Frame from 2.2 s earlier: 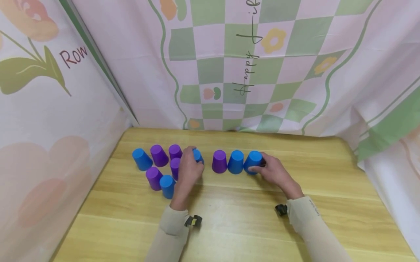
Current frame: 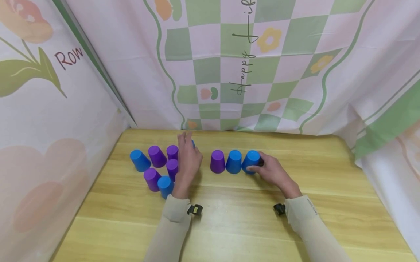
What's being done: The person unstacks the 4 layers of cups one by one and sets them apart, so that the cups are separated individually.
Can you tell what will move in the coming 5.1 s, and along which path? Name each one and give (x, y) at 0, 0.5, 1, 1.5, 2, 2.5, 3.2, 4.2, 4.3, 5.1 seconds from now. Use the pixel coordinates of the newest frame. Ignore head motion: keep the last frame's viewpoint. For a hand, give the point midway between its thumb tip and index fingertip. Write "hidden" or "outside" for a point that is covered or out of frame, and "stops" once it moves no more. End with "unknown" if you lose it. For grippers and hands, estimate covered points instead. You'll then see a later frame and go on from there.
purple plastic cup: (218, 162) (218, 162) (218, 162) (218, 162) (218, 161) (217, 160) (215, 160) (209, 159) (208, 159) (196, 160)
left hand: (202, 140) (208, 136) (222, 145) (226, 152) (228, 155) (229, 157) (226, 155) (220, 155) (220, 155) (206, 155)

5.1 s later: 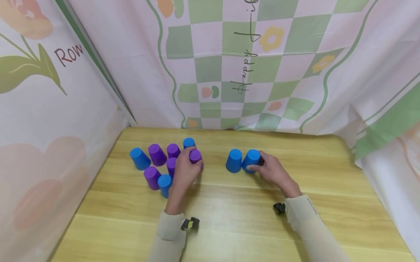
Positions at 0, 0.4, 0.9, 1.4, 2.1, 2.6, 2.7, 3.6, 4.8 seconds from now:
left hand: (206, 154) (204, 153) (202, 154) (202, 155) (202, 155) (201, 151) (201, 150) (230, 150) (246, 155)

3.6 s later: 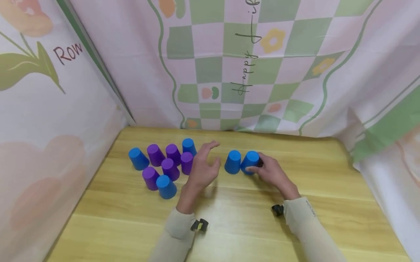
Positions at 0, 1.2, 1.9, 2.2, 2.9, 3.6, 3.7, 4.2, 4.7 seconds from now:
blue plastic cup: (233, 162) (234, 162) (235, 165) (234, 165) (227, 165) (213, 163) (211, 163) (203, 168) (198, 170)
left hand: (229, 151) (245, 156) (247, 160) (245, 161) (239, 161) (225, 161) (223, 160) (215, 163) (210, 165)

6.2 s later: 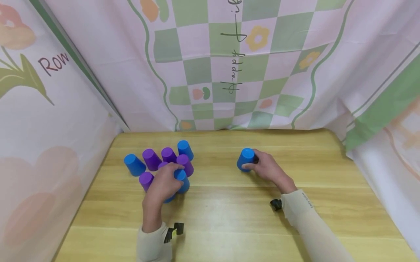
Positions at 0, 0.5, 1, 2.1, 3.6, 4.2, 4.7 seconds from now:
left hand: (192, 174) (192, 176) (190, 175) (196, 167) (258, 151) (259, 154) (259, 155)
right hand: (253, 160) (254, 161) (254, 160) (254, 160) (258, 159) (270, 153) (271, 151)

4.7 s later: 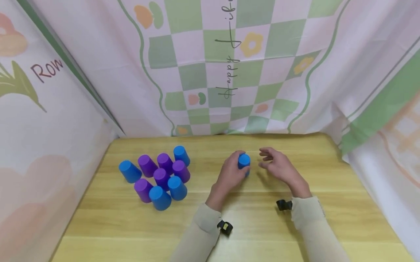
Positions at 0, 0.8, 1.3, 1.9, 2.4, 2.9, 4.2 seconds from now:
blue plastic cup: (244, 163) (233, 163) (228, 167) (212, 179) (197, 193) (182, 205) (178, 209)
left hand: (256, 159) (245, 158) (240, 162) (224, 174) (210, 190) (193, 204) (185, 203)
right hand: (268, 156) (264, 157) (264, 157) (260, 161) stops

